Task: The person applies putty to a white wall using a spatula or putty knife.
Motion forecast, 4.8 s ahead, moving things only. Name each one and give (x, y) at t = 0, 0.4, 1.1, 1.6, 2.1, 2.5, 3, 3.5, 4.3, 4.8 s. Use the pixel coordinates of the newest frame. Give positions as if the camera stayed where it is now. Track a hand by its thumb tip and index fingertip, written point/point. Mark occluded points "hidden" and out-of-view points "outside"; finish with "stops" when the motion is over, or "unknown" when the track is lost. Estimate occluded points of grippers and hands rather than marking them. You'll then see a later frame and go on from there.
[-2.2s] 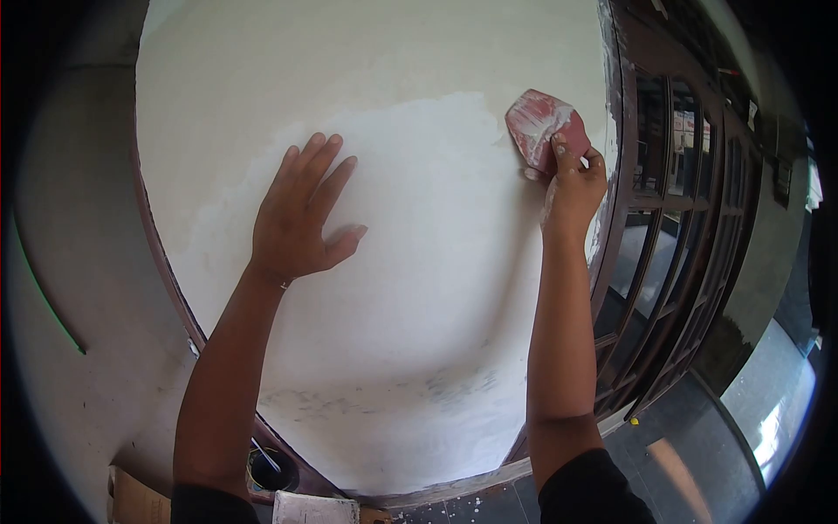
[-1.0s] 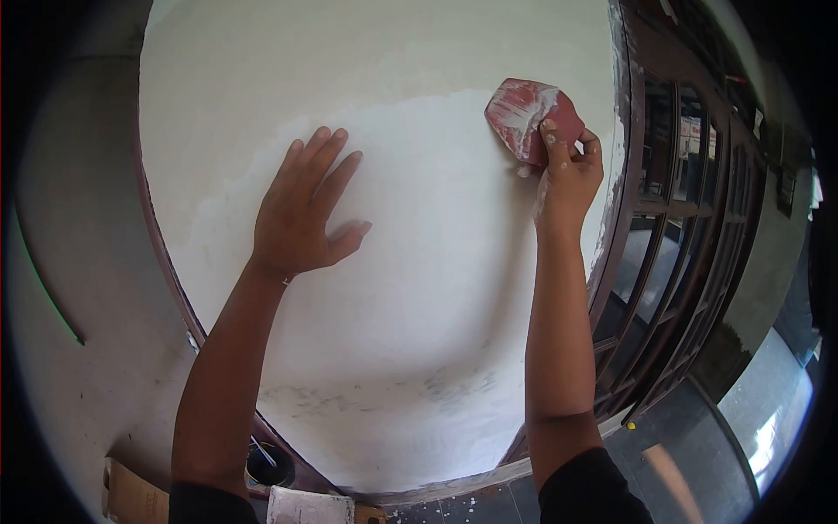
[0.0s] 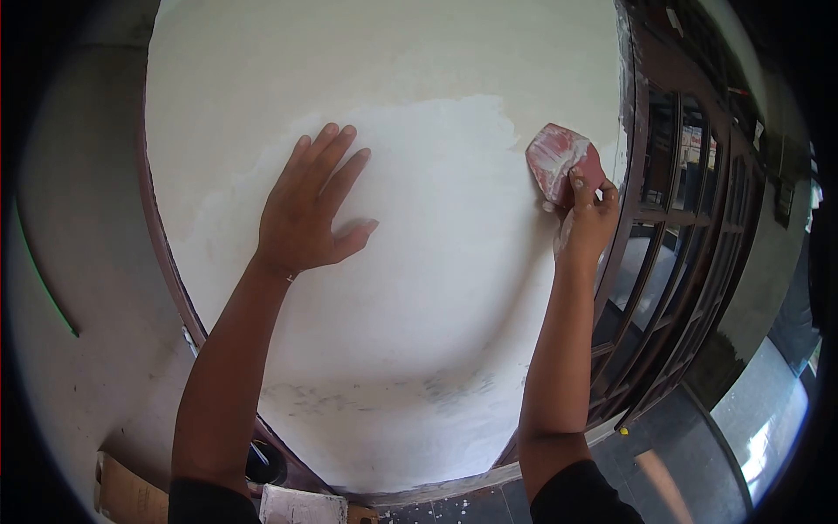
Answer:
red plastic putty spatula: (563, 162) (570, 162) (398, 463) outside outside outside outside outside outside outside
right hand: (574, 164)/(586, 167) (580, 169)/(590, 172) (412, 466)/(407, 456) outside outside outside outside outside outside outside/(323, 523)

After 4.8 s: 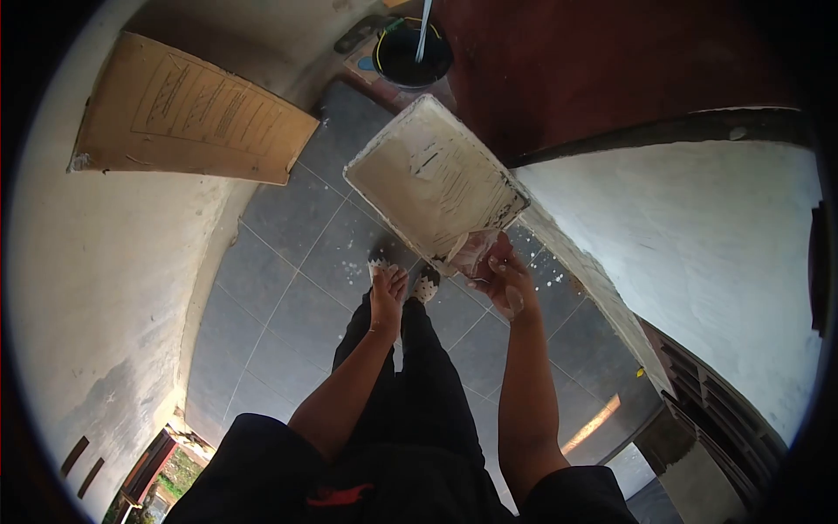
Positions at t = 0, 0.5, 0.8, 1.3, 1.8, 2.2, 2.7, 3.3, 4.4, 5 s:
red plastic putty spatula: (481, 255) (472, 228) (492, 244) (493, 263) (504, 273) (586, 310) hidden hidden hidden hidden
rectangular putty tray: (435, 182) (435, 182) (437, 181) (455, 202) (478, 193) stops
left hand: (372, 264)/(395, 263) (319, 173)/(328, 172) (328, 151)/(350, 161) (347, 171)/(369, 184) (327, 194)/(343, 196) (412, 232)/(433, 189) unknown
right hand: (491, 256)/(490, 237) (481, 236)/(484, 222) (496, 250)/(502, 239) (498, 269)/(503, 256) (511, 283)/(518, 269) (589, 338)/(599, 303) unknown

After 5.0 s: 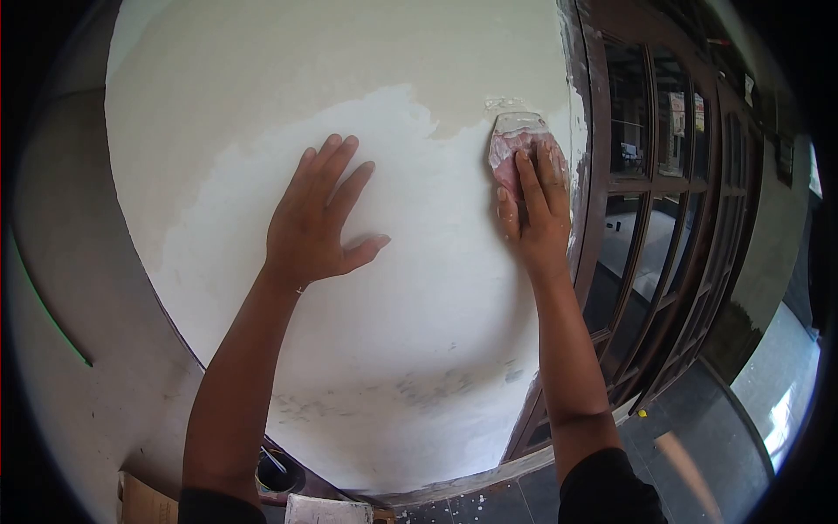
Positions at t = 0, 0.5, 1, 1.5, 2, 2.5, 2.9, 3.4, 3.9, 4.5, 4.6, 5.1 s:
red plastic putty spatula: (522, 152) (575, 118) (550, 118) (547, 116) (548, 115) (547, 117) (547, 122) (550, 133) (522, 113) (566, 136) (544, 125) (567, 140)
right hand: (502, 187)/(520, 149) (573, 143)/(583, 133) (567, 122)/(567, 119) (564, 119)/(567, 118) (563, 119)/(569, 116) (564, 121)/(568, 118) (563, 123)/(569, 120) (565, 131)/(569, 126) (550, 116)/(552, 113) (578, 134)/(578, 131) (569, 129)/(569, 126) (578, 135)/(579, 132)

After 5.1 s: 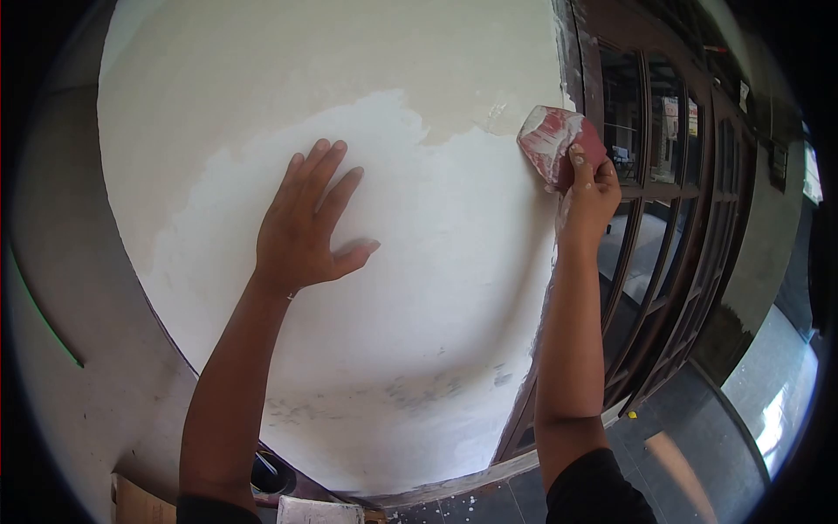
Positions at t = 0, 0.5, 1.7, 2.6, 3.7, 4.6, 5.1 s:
red plastic putty spatula: (559, 147) (545, 137) (567, 156) (541, 194) (569, 155) (586, 159) (515, 113)
right hand: (571, 141)/(571, 139) (561, 136)/(562, 133) (583, 155)/(581, 154) (554, 227)/(548, 189) (581, 155)/(581, 152) (595, 163)/(594, 159) (539, 115)/(539, 114)

